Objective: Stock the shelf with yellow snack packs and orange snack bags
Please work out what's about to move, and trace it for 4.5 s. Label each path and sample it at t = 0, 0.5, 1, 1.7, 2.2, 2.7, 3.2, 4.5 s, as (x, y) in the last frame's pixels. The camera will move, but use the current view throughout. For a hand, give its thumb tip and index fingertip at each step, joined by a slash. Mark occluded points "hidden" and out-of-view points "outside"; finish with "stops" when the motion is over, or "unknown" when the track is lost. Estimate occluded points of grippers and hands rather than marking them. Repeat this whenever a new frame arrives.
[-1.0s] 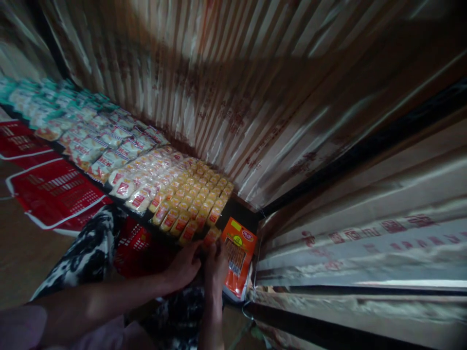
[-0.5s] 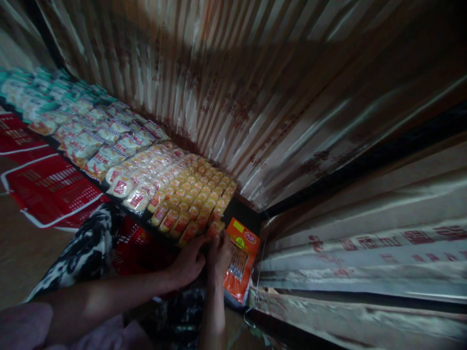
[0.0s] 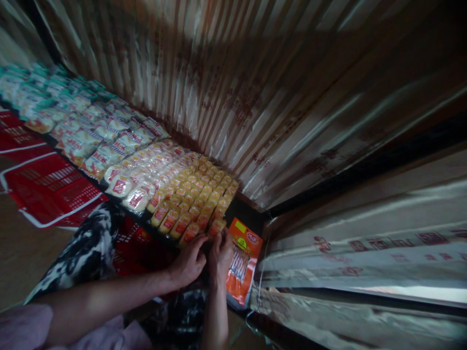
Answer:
yellow snack pack with red label: (216, 228) (215, 228) (212, 227) (214, 219) stops
left hand: (199, 255)/(210, 239) (198, 255)/(209, 237) (198, 257)/(212, 241) (201, 241)/(217, 233) (201, 244)/(219, 234) (201, 241)/(218, 231) (209, 244)/(223, 230) (210, 239)/(223, 228)
right hand: (220, 234)/(223, 227) (219, 232)/(222, 226) (217, 232)/(218, 228) (219, 233)/(214, 235) (224, 222)/(226, 213) (220, 219)/(225, 212) (234, 214)/(233, 207) (238, 196)/(235, 193)

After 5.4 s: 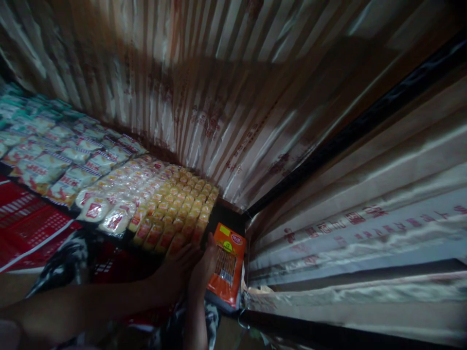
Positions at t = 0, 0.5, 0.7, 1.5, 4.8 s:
left hand: (192, 279)/(208, 263) (173, 303)/(192, 276) (164, 295)/(183, 272) (169, 275)/(182, 256) unknown
right hand: (211, 247)/(210, 236) (187, 268)/(187, 256) (181, 267)/(181, 255) (184, 259)/(182, 248) unknown

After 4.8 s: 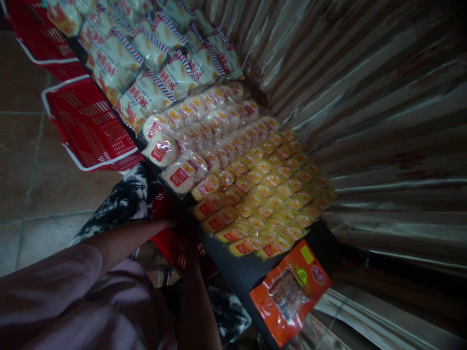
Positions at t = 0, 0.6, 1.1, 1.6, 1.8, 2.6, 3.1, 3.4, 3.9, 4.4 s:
yellow snack pack with red label: hidden hidden hidden hidden (186, 252) (178, 261) (177, 277) (177, 285) (191, 292) (208, 293)

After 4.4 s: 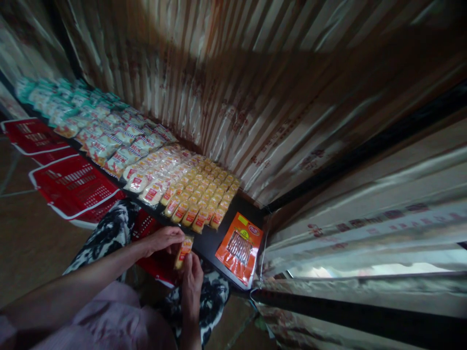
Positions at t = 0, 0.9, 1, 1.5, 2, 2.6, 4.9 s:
yellow snack pack with red label: (184, 252) (210, 238) (212, 238) (217, 227) (219, 223) hidden hidden
left hand: (188, 239)/(185, 243) (200, 248)/(205, 239) (202, 247)/(207, 237) (206, 243)/(212, 229) (206, 243)/(217, 231) (207, 235)/(222, 230) (207, 233)/(221, 226)
right hand: (189, 255)/(181, 254) (209, 248)/(210, 243) (210, 246)/(213, 240) (216, 235)/(216, 231) (217, 232)/(216, 229) (216, 234)/(217, 225) unknown

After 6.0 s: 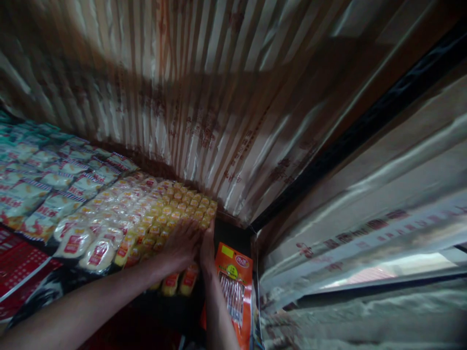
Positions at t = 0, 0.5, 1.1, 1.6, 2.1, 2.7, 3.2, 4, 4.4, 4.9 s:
left hand: (199, 245)/(206, 236) (199, 219)/(203, 208) (195, 212)/(198, 201) (191, 210)/(194, 202) (183, 213)/(185, 204) (181, 240)/(189, 225) (157, 273)/(168, 252) (150, 269)/(157, 248) (145, 272)/(151, 249) (125, 307)/(126, 280)
right hand: (210, 231)/(208, 218) (216, 221)/(218, 213) (216, 216)/(218, 209) (213, 215)/(215, 207) (186, 216)/(189, 204) (205, 233)/(209, 221) (195, 258)/(204, 243) (187, 261)/(202, 246) (186, 264)/(204, 248) (179, 267)/(199, 248)

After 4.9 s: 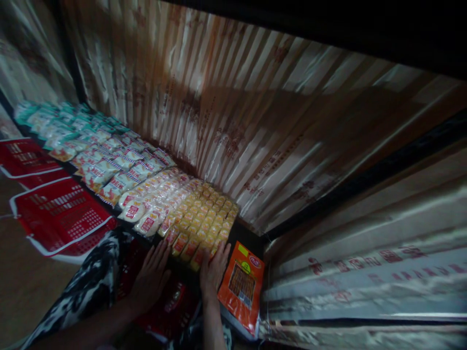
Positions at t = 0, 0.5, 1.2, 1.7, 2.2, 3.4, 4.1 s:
left hand: (166, 269)/(172, 248) (170, 263)/(175, 243) (187, 260)/(196, 245) (192, 256)/(199, 240) (200, 265)/(211, 250) (204, 262)/(214, 247) (182, 246)/(188, 231)
right hand: (208, 250)/(223, 241) (208, 250)/(223, 241) (209, 250)/(224, 241) (207, 249)/(221, 239) (219, 249)/(225, 236) (221, 245)/(227, 233) (190, 247)/(198, 235)

